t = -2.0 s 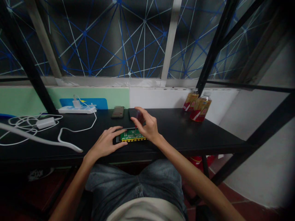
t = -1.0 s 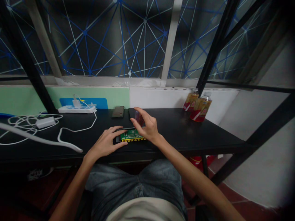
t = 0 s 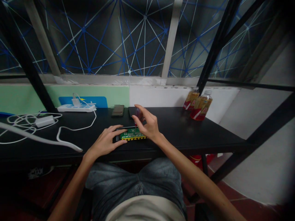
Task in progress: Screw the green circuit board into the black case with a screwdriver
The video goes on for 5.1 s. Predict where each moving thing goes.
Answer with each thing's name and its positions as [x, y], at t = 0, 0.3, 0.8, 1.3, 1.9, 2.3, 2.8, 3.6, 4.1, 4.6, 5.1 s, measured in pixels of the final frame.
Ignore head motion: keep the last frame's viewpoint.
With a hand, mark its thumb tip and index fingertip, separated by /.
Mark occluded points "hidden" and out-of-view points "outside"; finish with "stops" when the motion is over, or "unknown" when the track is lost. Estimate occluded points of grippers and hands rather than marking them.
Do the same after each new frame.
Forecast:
screwdriver with red and blue handle: [139, 115] [139, 115] [138, 115] [137, 115] [139, 116] [139, 115] [138, 116] [136, 117] [137, 117] [138, 117] [138, 107]
right hand: [135, 117]/[134, 106] [136, 117]/[134, 106] [134, 119]/[133, 107] [135, 118]/[133, 106] [135, 118]/[134, 107] [137, 116]/[136, 106] [137, 117]/[135, 105] [135, 118]/[132, 108] [136, 118]/[132, 108] [134, 120]/[133, 110] [136, 106]/[137, 100]

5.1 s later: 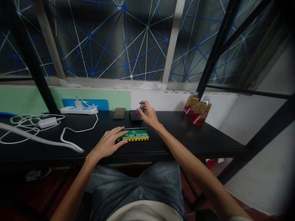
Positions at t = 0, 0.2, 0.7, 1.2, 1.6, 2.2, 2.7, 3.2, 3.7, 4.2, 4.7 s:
screwdriver with red and blue handle: [140, 110] [138, 112] [137, 112] [137, 111] [129, 117] stops
left hand: [127, 141]/[129, 132] [127, 142]/[129, 132] [128, 142]/[129, 130] [127, 140]/[128, 127] [118, 130]/[118, 129] stops
right hand: [138, 110]/[139, 104] [135, 113]/[136, 108] [135, 114]/[135, 109] [134, 113]/[135, 108] [130, 114]/[133, 109] stops

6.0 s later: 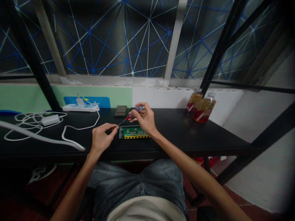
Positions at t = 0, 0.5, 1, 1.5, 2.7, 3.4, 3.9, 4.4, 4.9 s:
left hand: [118, 127]/[119, 127] [118, 129]/[117, 131] [118, 130]/[116, 133] [118, 130]/[116, 132] [127, 134]/[125, 125] [129, 139]/[127, 132] [129, 140]/[126, 133] [128, 140]/[127, 132] [128, 139]/[129, 132]
right hand: [133, 111]/[136, 107] [130, 113]/[134, 108] [128, 118]/[129, 112] [127, 123]/[127, 115] [135, 109]/[136, 102] [132, 113]/[132, 105] [130, 111]/[126, 105] [127, 108]/[123, 101] [128, 110]/[127, 104]

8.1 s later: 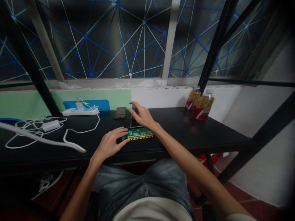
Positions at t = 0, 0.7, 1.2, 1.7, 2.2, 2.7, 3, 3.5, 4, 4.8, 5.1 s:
screwdriver with red and blue handle: [132, 115] [132, 115] [131, 115] [129, 117] [129, 117] [129, 116] [129, 116] [142, 108] [161, 123] stops
green circuit board in black case: [138, 133] [138, 133] [138, 133] [138, 134] [138, 133] [138, 133] [139, 133] [138, 133] [142, 132] [145, 105] [154, 103]
left hand: [129, 140]/[130, 133] [129, 140]/[130, 134] [128, 141]/[130, 134] [129, 140]/[130, 134] [129, 140]/[130, 134] [129, 141]/[128, 133] [129, 141]/[128, 135] [129, 141]/[129, 131] [144, 139]/[145, 126] [143, 96]/[145, 102] unknown
right hand: [130, 110]/[129, 104] [130, 112]/[127, 104] [128, 113]/[126, 106] [126, 116]/[124, 106] [127, 116]/[124, 107] [126, 116]/[124, 108] [127, 115]/[124, 107] [140, 104]/[143, 93] [156, 117]/[157, 116] [152, 104]/[151, 108] [158, 101]/[159, 108]

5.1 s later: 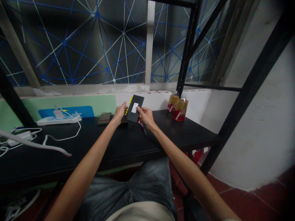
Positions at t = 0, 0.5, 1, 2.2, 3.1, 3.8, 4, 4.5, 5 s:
screwdriver with red and blue handle: [142, 126] [143, 126] [126, 116] [129, 125] hidden hidden hidden [141, 128] [144, 125]
green circuit board in black case: [135, 109] [141, 107] [116, 105] [116, 114] [116, 114] [115, 115] [115, 115] [111, 123] [111, 133]
black case cover: hidden [123, 116] [105, 113] [110, 118] [113, 116] [114, 116] [114, 117] [111, 125] [111, 136]
right hand: [137, 107]/[140, 113] [142, 106]/[144, 113] [119, 101]/[123, 109] [119, 111]/[122, 117] [118, 113]/[121, 117] [118, 113]/[121, 119] [116, 115]/[122, 122] [130, 110]/[134, 114] [139, 120]/[141, 119]

